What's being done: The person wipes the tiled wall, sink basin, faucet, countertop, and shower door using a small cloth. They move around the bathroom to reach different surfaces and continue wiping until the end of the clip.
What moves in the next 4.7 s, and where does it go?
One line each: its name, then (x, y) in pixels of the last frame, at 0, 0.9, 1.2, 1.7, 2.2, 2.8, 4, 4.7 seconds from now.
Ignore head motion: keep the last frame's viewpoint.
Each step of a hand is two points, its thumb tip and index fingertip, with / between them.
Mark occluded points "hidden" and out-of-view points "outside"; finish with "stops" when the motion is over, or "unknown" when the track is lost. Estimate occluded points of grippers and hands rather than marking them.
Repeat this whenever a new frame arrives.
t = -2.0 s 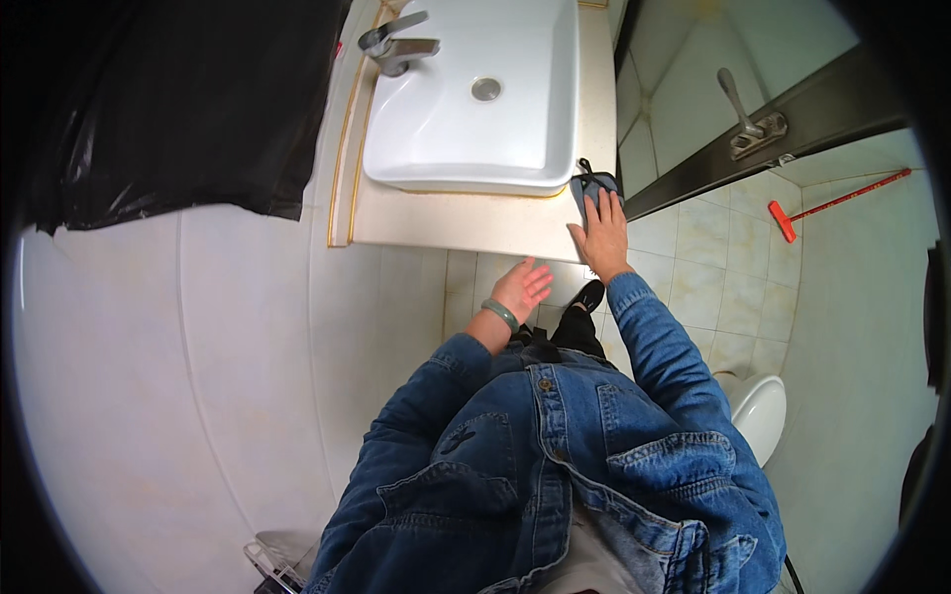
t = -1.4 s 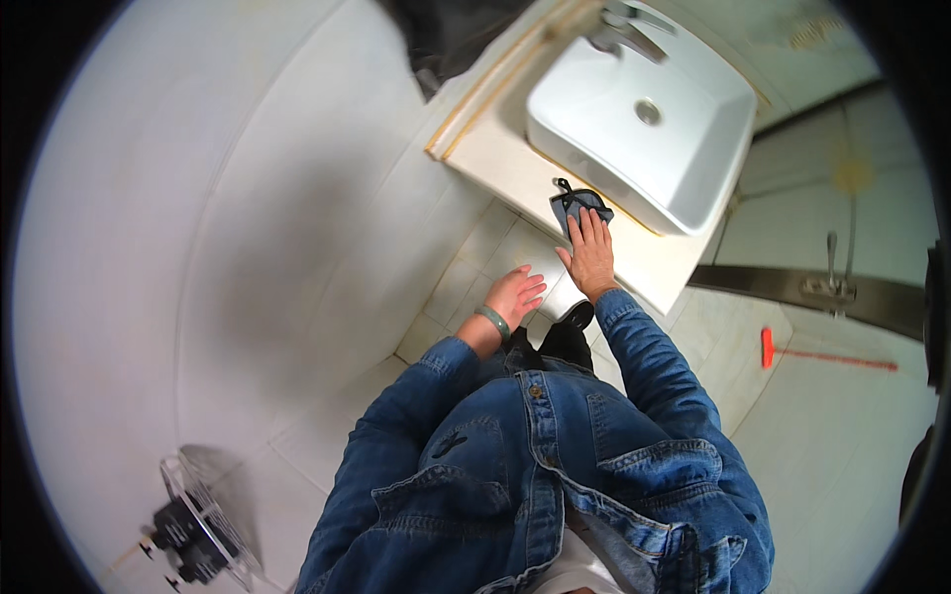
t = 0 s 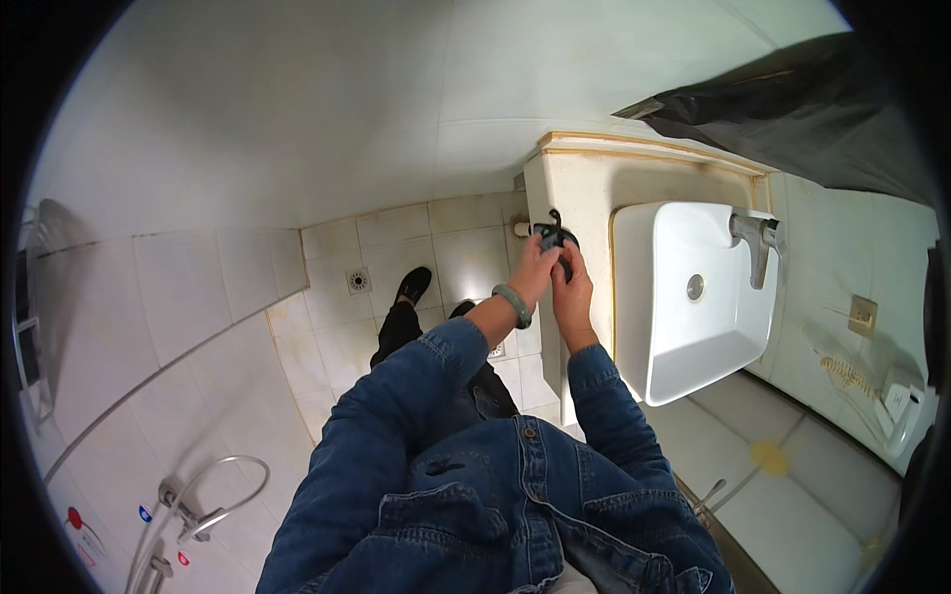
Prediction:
small gray and green cleaning cloth: (556, 245) (539, 181) (542, 160) (542, 180) (545, 202) (559, 242) (540, 173) (553, 247)
left hand: (554, 245)/(548, 236) (541, 184)/(556, 189) (542, 169)/(548, 164) (550, 191)/(551, 183) (559, 213)/(551, 194) (568, 252)/(563, 230) (557, 185)/(552, 171) (563, 258)/(555, 238)
right hand: (556, 264)/(563, 244) (557, 210)/(565, 185) unknown

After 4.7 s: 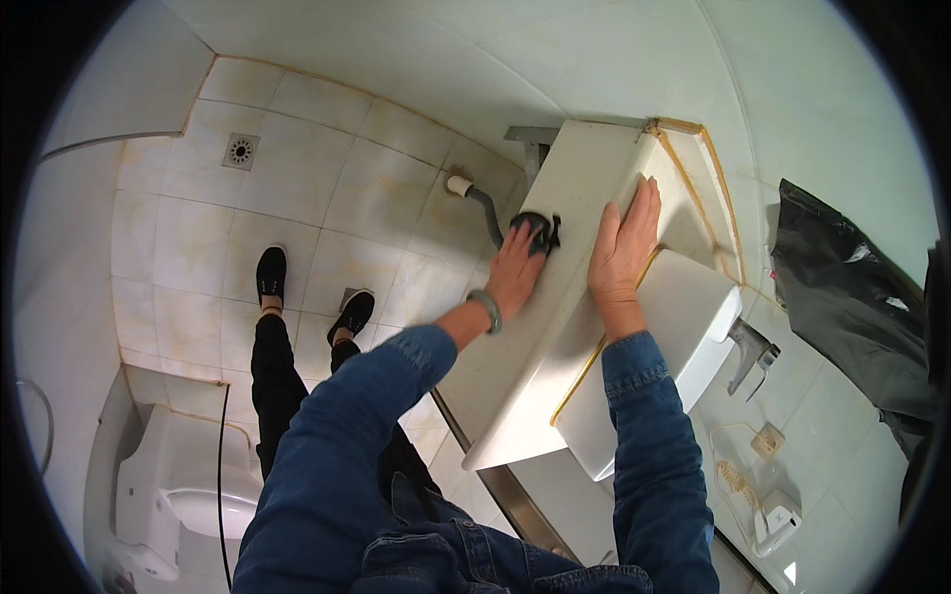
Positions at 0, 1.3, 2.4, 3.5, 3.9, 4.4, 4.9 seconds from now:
small gray and green cleaning cloth: (533, 233) (509, 310) (480, 344) (495, 390) (495, 314) (482, 355) (475, 349)
left hand: (542, 254)/(539, 224) (514, 337)/(508, 300) (486, 367)/(486, 337) (490, 421)/(499, 400) (502, 350)/(499, 329) (487, 395)/(490, 371) (483, 387)/(484, 368)
right hand: (608, 208)/(644, 180) (616, 208)/(645, 184) (588, 274)/(619, 247) (569, 321)/(602, 293) stops

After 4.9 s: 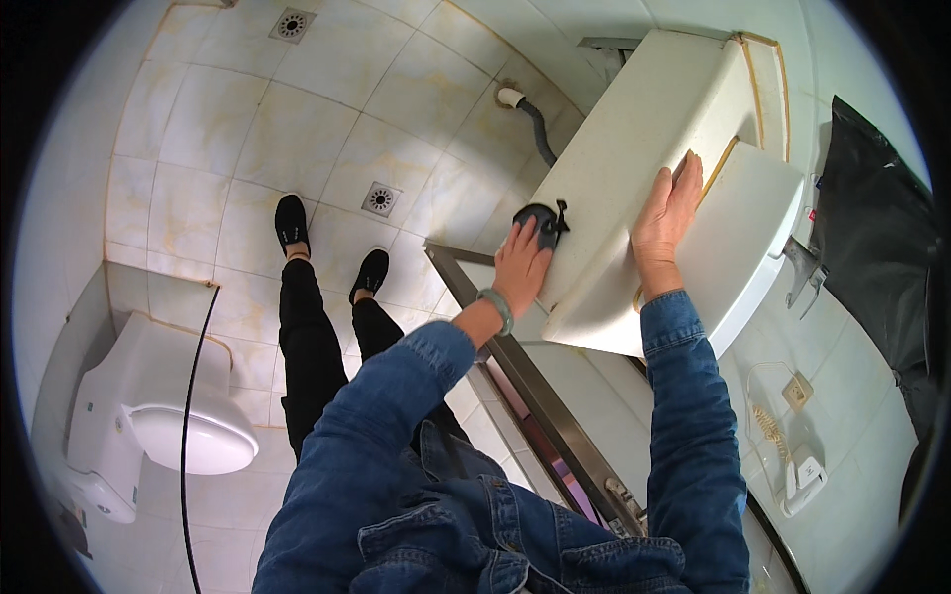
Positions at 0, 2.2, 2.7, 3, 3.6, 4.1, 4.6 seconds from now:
small gray and green cleaning cloth: (538, 226) (667, 170) (677, 140) (613, 210) (602, 319) (546, 291) (545, 273)
left hand: (543, 270)/(543, 252) (650, 196)/(669, 163) (588, 173)/(620, 149) (585, 215)/(620, 197) (565, 315)/(586, 318) (576, 296)/(580, 305) (571, 321)/(571, 322)
right hand: (665, 172)/(688, 157) (656, 190)/(658, 167) (651, 129)/(677, 128) (580, 208)/(615, 200) (596, 307)/(608, 315) (537, 283)/(546, 297) (542, 286)/(544, 271)

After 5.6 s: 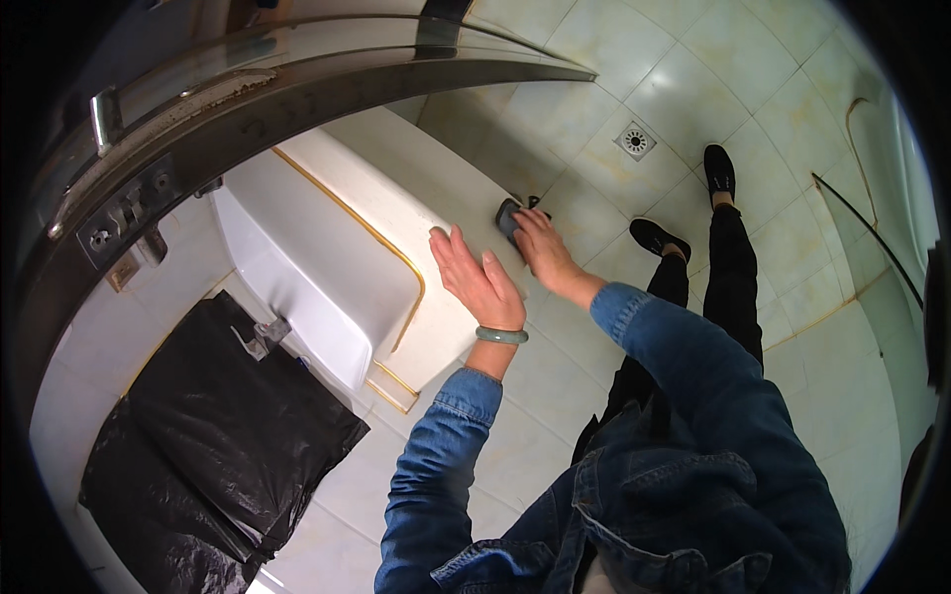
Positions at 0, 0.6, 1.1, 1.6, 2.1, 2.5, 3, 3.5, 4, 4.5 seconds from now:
small gray and green cleaning cloth: (513, 223) (464, 210) (469, 212) (446, 177) (445, 115) (482, 109) (428, 174) (464, 157) (406, 128) (387, 118)
frosted glass door with dark metal frame: (267, 82) (267, 82) (267, 82) (267, 82) (191, 100) (275, 9) outside stops
right hand: (513, 236)/(511, 218) (467, 234)/(461, 209) (474, 236)/(464, 213) (445, 176)/(439, 165) (430, 108)/(432, 86) (467, 96)/(472, 77) (435, 180)/(425, 177) (459, 159)/(462, 148) (405, 137)/(407, 126) (387, 125)/(390, 113)

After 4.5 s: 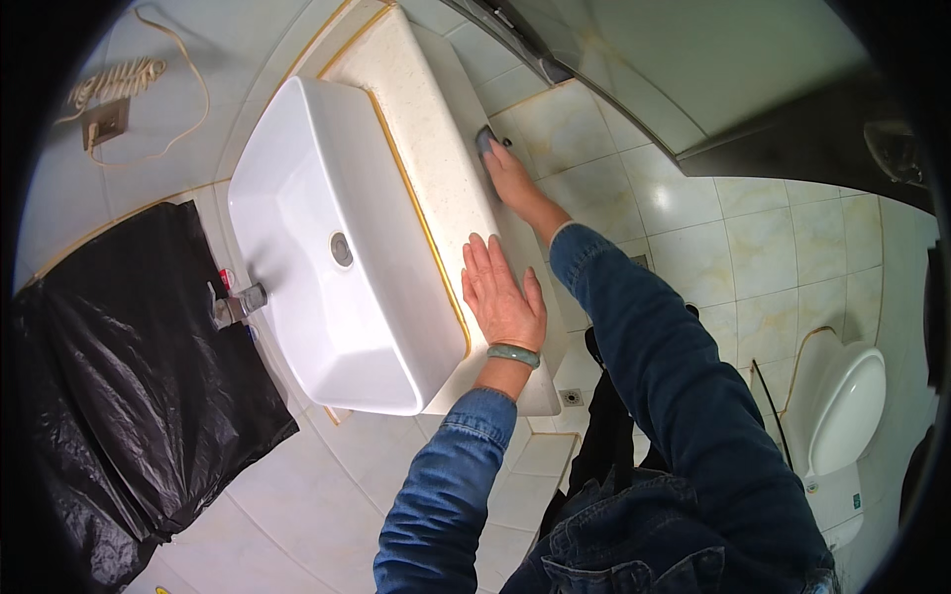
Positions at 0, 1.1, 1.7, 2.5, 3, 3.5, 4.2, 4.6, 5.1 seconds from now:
small gray and green cleaning cloth: (486, 146) (420, 118) (495, 286) (397, 46) (452, 75) (475, 80) (455, 78) (497, 151) (502, 176)
right hand: (484, 155)/(488, 141) (427, 142)/(414, 124) (519, 315)/(496, 294) (407, 64)/(394, 48) (453, 89)/(446, 89) (471, 76)/(464, 79) (449, 100)/(452, 79) (492, 166)/(495, 150) (497, 189)/(499, 168)

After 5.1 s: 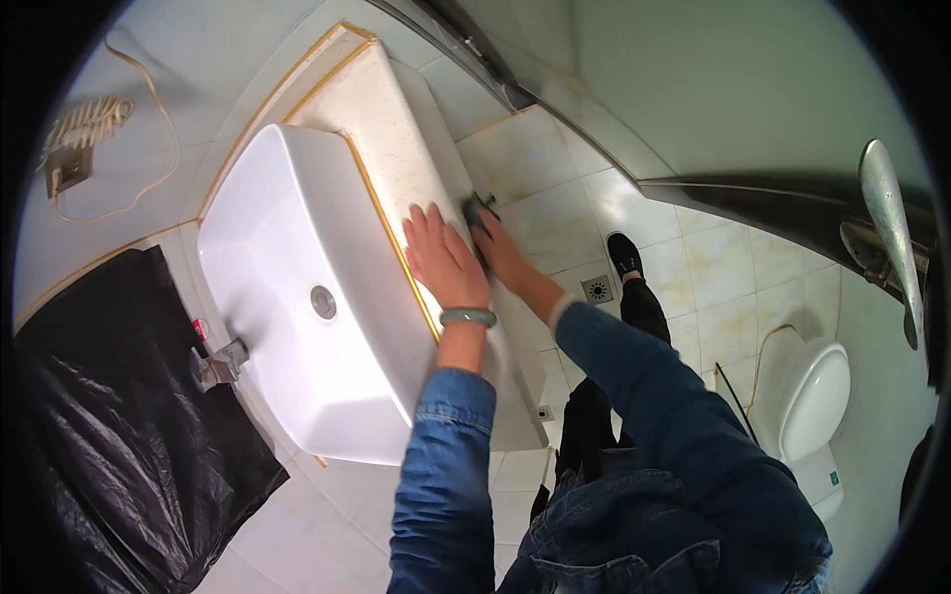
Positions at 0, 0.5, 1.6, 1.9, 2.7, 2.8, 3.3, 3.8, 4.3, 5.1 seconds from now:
small gray and green cleaning cloth: (475, 217) (480, 224) (631, 367) hidden hidden hidden hidden hidden hidden hidden
left hand: (450, 231)/(433, 205) (464, 249)/(439, 222) (634, 393)/(593, 341) unknown
right hand: (472, 231)/(471, 209) (477, 234)/(477, 219) (686, 395)/(637, 365) unknown

